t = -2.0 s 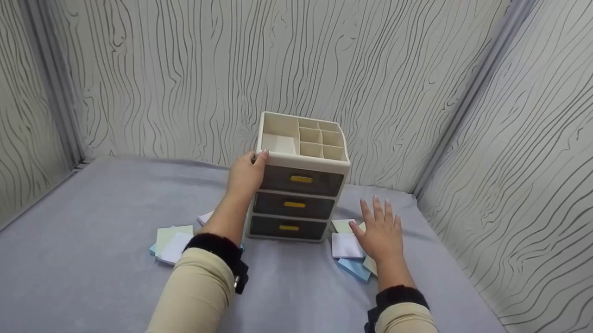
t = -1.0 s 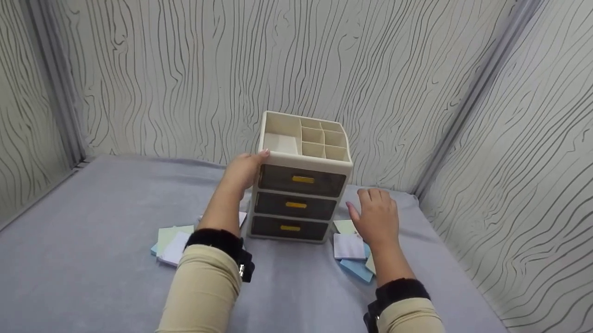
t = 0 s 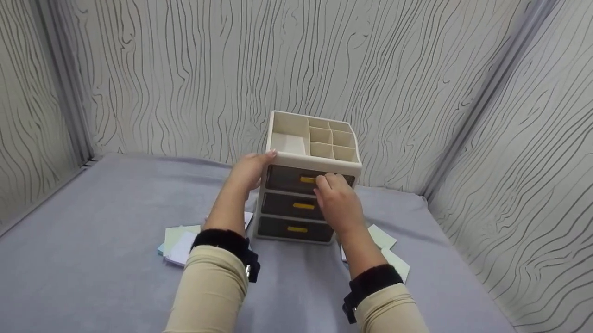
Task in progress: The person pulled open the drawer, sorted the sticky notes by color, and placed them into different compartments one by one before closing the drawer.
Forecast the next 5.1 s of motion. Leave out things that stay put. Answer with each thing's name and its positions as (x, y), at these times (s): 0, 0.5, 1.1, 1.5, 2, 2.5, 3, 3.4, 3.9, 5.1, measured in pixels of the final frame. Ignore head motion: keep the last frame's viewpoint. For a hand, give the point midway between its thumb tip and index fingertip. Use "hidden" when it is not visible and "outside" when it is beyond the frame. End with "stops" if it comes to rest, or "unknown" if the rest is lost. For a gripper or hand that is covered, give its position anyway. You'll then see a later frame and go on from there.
translucent gray drawer with yellow handle: (309, 180) (308, 181) (309, 187) (310, 191) (311, 196) (312, 202) (312, 207) stops
right hand: (325, 192) (327, 188) (328, 196) (329, 202) (333, 211) (335, 223) (337, 234) (336, 234) (378, 205) (359, 250)

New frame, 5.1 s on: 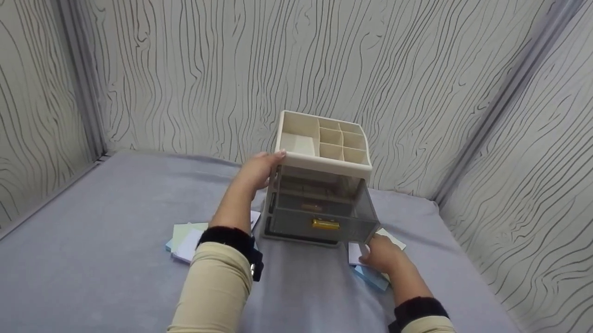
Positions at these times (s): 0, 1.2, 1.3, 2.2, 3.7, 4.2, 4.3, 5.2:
lavender sticky note pad: (358, 253) (368, 251) (375, 246) (395, 171) (345, 212) (342, 211) (341, 212) (337, 217)
right hand: (367, 254) (378, 240) (385, 235) (417, 174) (352, 210) (350, 209) (348, 211) (347, 216)

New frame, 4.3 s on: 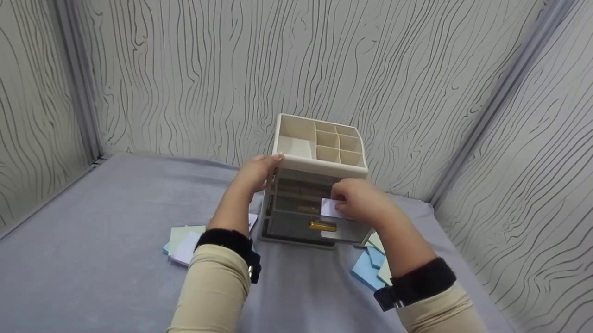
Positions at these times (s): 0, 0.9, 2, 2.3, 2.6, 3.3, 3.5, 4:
left hand: (286, 165) (287, 165) (287, 165) (288, 165) (287, 165) (262, 192) (250, 207) (219, 237)
right hand: (345, 213) (344, 217) (366, 178) stops

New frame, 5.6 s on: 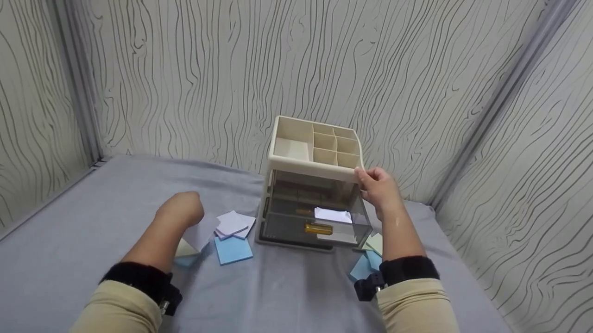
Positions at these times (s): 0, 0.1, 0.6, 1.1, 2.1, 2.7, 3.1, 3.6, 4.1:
lavender sticky note pad: hidden hidden (224, 193) (265, 158) (338, 204) (343, 213) (340, 218) (340, 221) (336, 222)
left hand: (204, 217) (209, 204) (233, 178) (271, 150) (341, 196) (348, 210) (345, 214) (345, 219) (342, 210)

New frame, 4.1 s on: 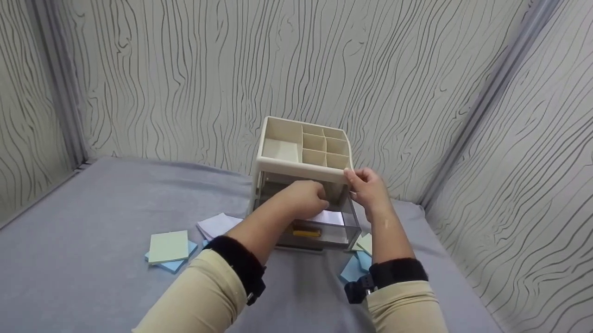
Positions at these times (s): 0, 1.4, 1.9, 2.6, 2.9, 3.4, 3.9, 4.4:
lavender sticky note pad: (217, 226) (217, 226) (222, 225) (225, 226) (222, 226) (214, 223) (209, 190) (226, 166)
left hand: (331, 211) (233, 214) (224, 227) (225, 236) (222, 227) (217, 219) (212, 187) (228, 164)

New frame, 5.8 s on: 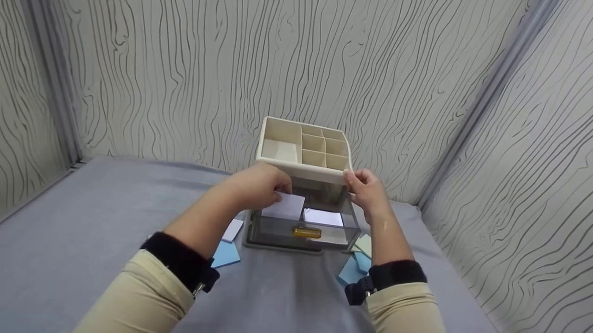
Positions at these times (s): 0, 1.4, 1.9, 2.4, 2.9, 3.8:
lavender sticky note pad: (283, 209) (281, 223) (281, 224) (276, 221) stops
left hand: (291, 206) (291, 219) (290, 219) (295, 209) (250, 176) (233, 233)

